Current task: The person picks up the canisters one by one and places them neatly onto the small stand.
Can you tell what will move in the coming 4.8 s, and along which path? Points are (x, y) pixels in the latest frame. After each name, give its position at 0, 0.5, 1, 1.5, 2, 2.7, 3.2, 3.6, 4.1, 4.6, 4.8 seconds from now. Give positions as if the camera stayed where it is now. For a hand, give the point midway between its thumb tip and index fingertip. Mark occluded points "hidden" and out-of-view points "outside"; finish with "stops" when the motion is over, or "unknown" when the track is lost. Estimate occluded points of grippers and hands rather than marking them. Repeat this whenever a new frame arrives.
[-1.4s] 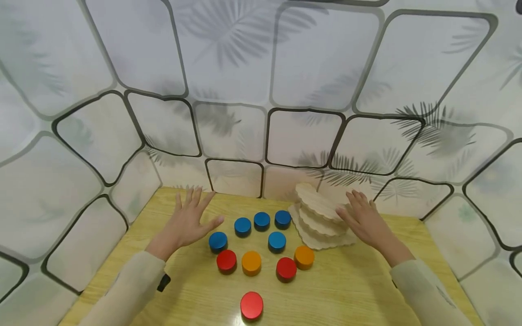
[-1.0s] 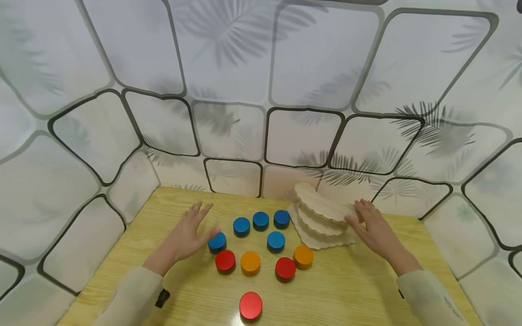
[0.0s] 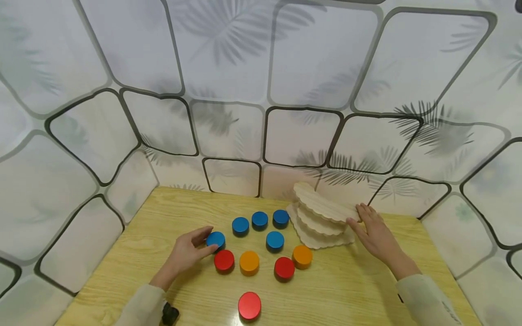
blue round canister: (215, 241) (215, 241) (215, 240) (220, 225) (235, 214) (275, 203) (299, 201) (316, 201) (330, 201) (343, 201) (345, 200)
left hand: (215, 236) (215, 239) (216, 239) (221, 225) (237, 213) (276, 204) (299, 200) (316, 200) (330, 200) (343, 199) (345, 198)

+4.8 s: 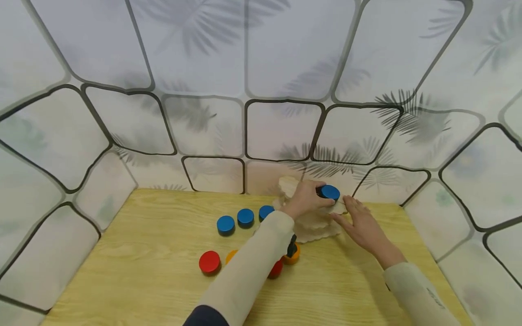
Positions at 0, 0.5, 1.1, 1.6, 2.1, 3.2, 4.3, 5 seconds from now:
left hand: (330, 192) (334, 192) (337, 194) (337, 193) (333, 192) (268, 196) (224, 213) (223, 220)

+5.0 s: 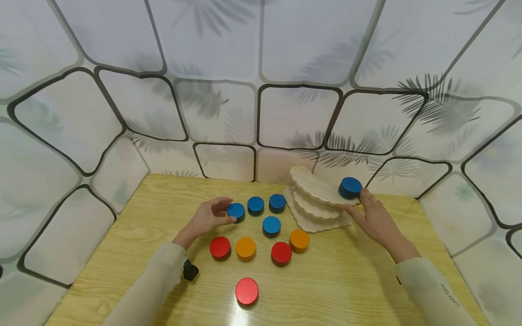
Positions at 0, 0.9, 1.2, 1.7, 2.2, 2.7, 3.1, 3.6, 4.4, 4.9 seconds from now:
blue round canister: (236, 212) (236, 212) (235, 212) (236, 212) (235, 212) (234, 205) (248, 187) (280, 184) (309, 181) (321, 183)
left hand: (234, 209) (235, 210) (235, 210) (236, 211) (235, 212) (234, 204) (249, 188) (280, 185) (310, 181) (320, 182)

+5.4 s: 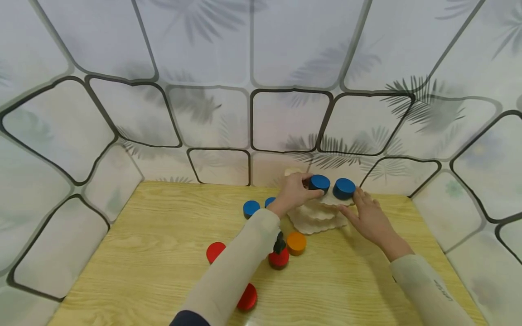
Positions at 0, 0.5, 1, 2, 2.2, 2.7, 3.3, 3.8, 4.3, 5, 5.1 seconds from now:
left hand: (318, 184) (321, 186) (322, 186) (316, 181) (304, 179) (279, 186) (252, 202) (233, 219) (224, 233) (220, 247) (220, 247)

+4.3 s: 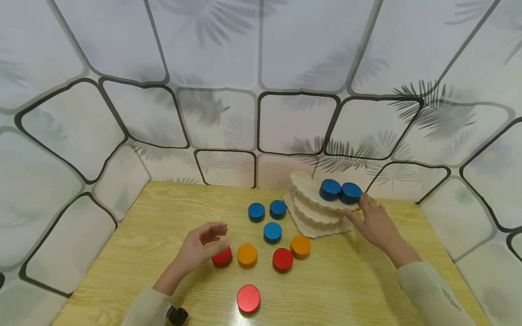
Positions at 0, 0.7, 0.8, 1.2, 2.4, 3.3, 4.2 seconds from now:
red round canister: (222, 255) (222, 255) (222, 255) (221, 254) (222, 251) (242, 218) (278, 196)
left hand: (229, 234) (225, 248) (225, 248) (225, 249) (227, 248) (246, 216) (282, 194)

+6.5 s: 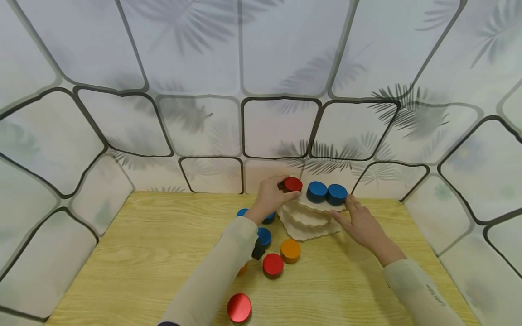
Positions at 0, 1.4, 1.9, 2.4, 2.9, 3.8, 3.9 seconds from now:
left hand: (294, 184) (299, 183) (299, 183) (299, 183) (296, 183) (260, 205) (257, 209)

